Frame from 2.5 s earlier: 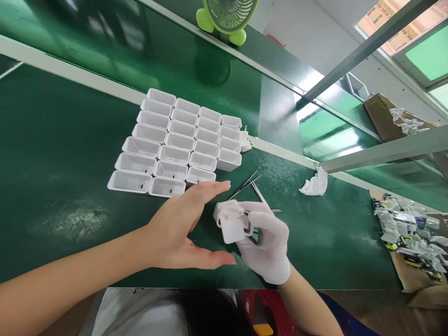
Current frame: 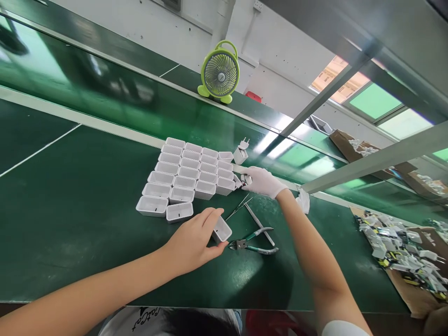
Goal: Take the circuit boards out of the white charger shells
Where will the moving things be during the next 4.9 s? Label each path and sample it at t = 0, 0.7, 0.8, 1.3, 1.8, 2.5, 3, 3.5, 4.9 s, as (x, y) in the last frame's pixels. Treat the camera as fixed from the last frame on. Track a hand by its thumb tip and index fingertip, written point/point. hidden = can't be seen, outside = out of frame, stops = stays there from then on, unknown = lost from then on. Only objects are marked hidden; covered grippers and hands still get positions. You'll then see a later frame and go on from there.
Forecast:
white charger shell: (221, 229) (219, 236) (223, 239) (228, 232) (230, 231) (232, 232) (231, 232) (235, 231) (217, 229)
circuit board with white plug cap: (245, 180) (263, 222) (265, 220) (249, 224) (249, 223) (247, 224) (248, 226) (242, 231) (223, 228)
left hand: (222, 237)/(226, 211) (226, 257)/(227, 216) (225, 265)/(230, 217) (222, 249)/(232, 217) (224, 242)/(236, 214) (226, 242)/(238, 215) (226, 244)/(239, 216) (222, 258)/(246, 217) (226, 241)/(226, 216)
right hand: (244, 186)/(240, 173) (288, 230)/(253, 205) (289, 228)/(256, 203) (262, 259)/(255, 213) (251, 258)/(262, 215) (248, 254)/(258, 218) (249, 256)/(259, 219) (237, 256)/(240, 222) (227, 241)/(224, 239)

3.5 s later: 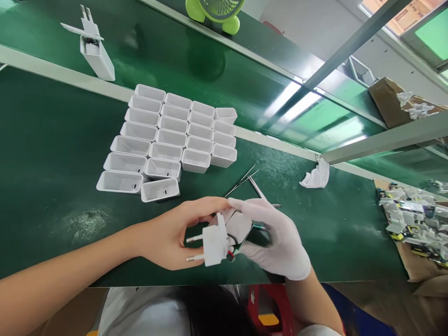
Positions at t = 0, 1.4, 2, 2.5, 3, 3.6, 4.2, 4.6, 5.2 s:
white charger shell: (227, 224) (205, 216) (202, 214) (212, 221) (201, 220) (224, 226) (210, 224) (232, 228) (231, 223)
circuit board with white plug cap: (237, 229) (212, 217) (208, 219) (227, 227) (227, 218) (226, 201) (226, 213) (231, 227) (231, 222)
left hand: (211, 250)/(245, 204) (219, 227)/(218, 199) (220, 242)/(217, 194) (157, 237)/(175, 195) (157, 238)/(177, 199) (226, 243)/(235, 200) (230, 266)/(228, 189) (226, 267)/(233, 215) (227, 272)/(229, 213)
right hand: (231, 247)/(237, 210) (220, 225)/(217, 224) (226, 222)/(214, 218) (221, 219)/(217, 219) (222, 228)/(203, 226) (241, 213)/(225, 199) (229, 225)/(231, 217) (231, 234)/(240, 230) (225, 232)/(236, 211)

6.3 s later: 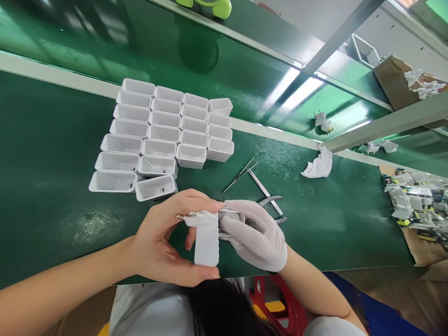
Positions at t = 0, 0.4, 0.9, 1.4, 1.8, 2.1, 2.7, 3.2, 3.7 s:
white charger shell: (228, 224) (229, 225) (230, 224) (230, 222) (281, 158) (274, 101) (233, 82) stops
circuit board with white plug cap: (225, 223) (230, 222) (231, 223) (230, 220) (279, 152) (280, 88) (236, 63) stops
white charger shell: (156, 189) (156, 189) (156, 189) (156, 189) (156, 189) (155, 185) (200, 203) (202, 203) (205, 203)
circuit board with white plug cap: (379, 147) (379, 147) (379, 147) (379, 147) (379, 147) (379, 147) (318, 119) (295, 145) (272, 148)
left hand: (218, 272)/(220, 210) (216, 279)/(216, 216) (212, 281)/(219, 217) (209, 268)/(219, 206) (196, 200)/(200, 183) (168, 186)/(186, 172) (202, 208)/(215, 189) (197, 207)/(210, 185) (198, 210)/(209, 183)
right hand: (227, 229)/(222, 220) (229, 230)/(222, 228) (229, 243)/(227, 227) (218, 238)/(221, 221) (259, 167)/(278, 148) (262, 101)/(274, 94) (308, 119)/(317, 117) (295, 127)/(299, 130) (269, 113)/(273, 105)

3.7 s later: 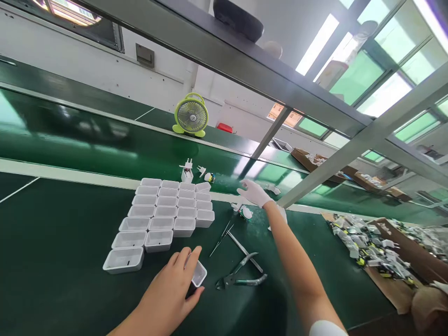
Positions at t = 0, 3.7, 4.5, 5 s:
white charger shell: (197, 273) (212, 282) (211, 277) (202, 289)
circuit board with white plug cap: (273, 189) (232, 269) (233, 262) (220, 267)
left hand: (192, 281)/(201, 249) (205, 284)/(217, 250) (205, 291)/(213, 249) (213, 309)/(200, 256)
right hand: (238, 189)/(239, 183) (232, 303)/(242, 257) (234, 283)/(243, 246) (222, 294)/(229, 252)

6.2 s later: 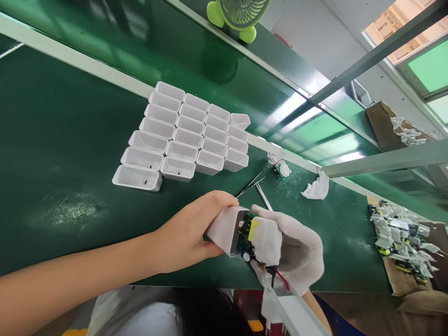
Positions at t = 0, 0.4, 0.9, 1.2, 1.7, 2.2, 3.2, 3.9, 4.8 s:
white charger shell: (227, 230) (226, 232) (227, 233) (226, 233) (228, 229) (234, 216) (227, 217) (223, 214) (218, 216)
circuit board with white plug cap: (260, 240) (254, 238) (255, 239) (254, 239) (244, 232) (227, 215) (228, 209) (226, 209) (220, 215)
left hand: (225, 237)/(240, 209) (227, 240)/(242, 211) (228, 243)/(242, 212) (228, 242)/(241, 212) (227, 242)/(243, 209) (225, 235)/(238, 181) (230, 228)/(221, 233) (217, 217)/(236, 222) (225, 222)/(225, 212)
right hand: (246, 262)/(277, 223) (248, 261)/(268, 221) (247, 264)/(269, 222) (245, 262)/(262, 220) (233, 256)/(260, 216) (229, 224)/(237, 207) (227, 222)/(226, 212) (229, 220)/(238, 202) (229, 221)/(227, 204)

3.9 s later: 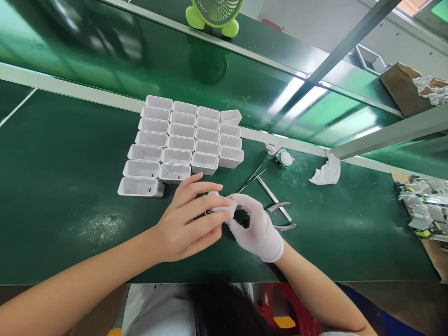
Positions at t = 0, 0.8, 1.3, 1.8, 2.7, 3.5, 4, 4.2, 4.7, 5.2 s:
white charger shell: (221, 211) (215, 213) (216, 215) (246, 209) (235, 225) (234, 223) (236, 222) stops
circuit board with white plug cap: (223, 206) (217, 212) (216, 214) (275, 220) (235, 195) (231, 223) (235, 221) stops
left hand: (215, 214)/(231, 216) (222, 218)/(217, 209) (218, 225)/(225, 211) (172, 240)/(194, 191) (232, 245)/(237, 201) (231, 240)/(231, 205) (226, 255)/(228, 212) (226, 255)/(229, 211) (231, 262)/(231, 217) (227, 252)/(229, 212)
right hand: (230, 216)/(234, 197) (229, 217)/(222, 201) (231, 216)/(215, 210) (237, 207)/(231, 207) (245, 210)/(233, 195) (234, 232)/(242, 221) (235, 231)/(249, 217) (234, 227)/(241, 213) (235, 228)/(242, 230) (234, 231)/(249, 215)

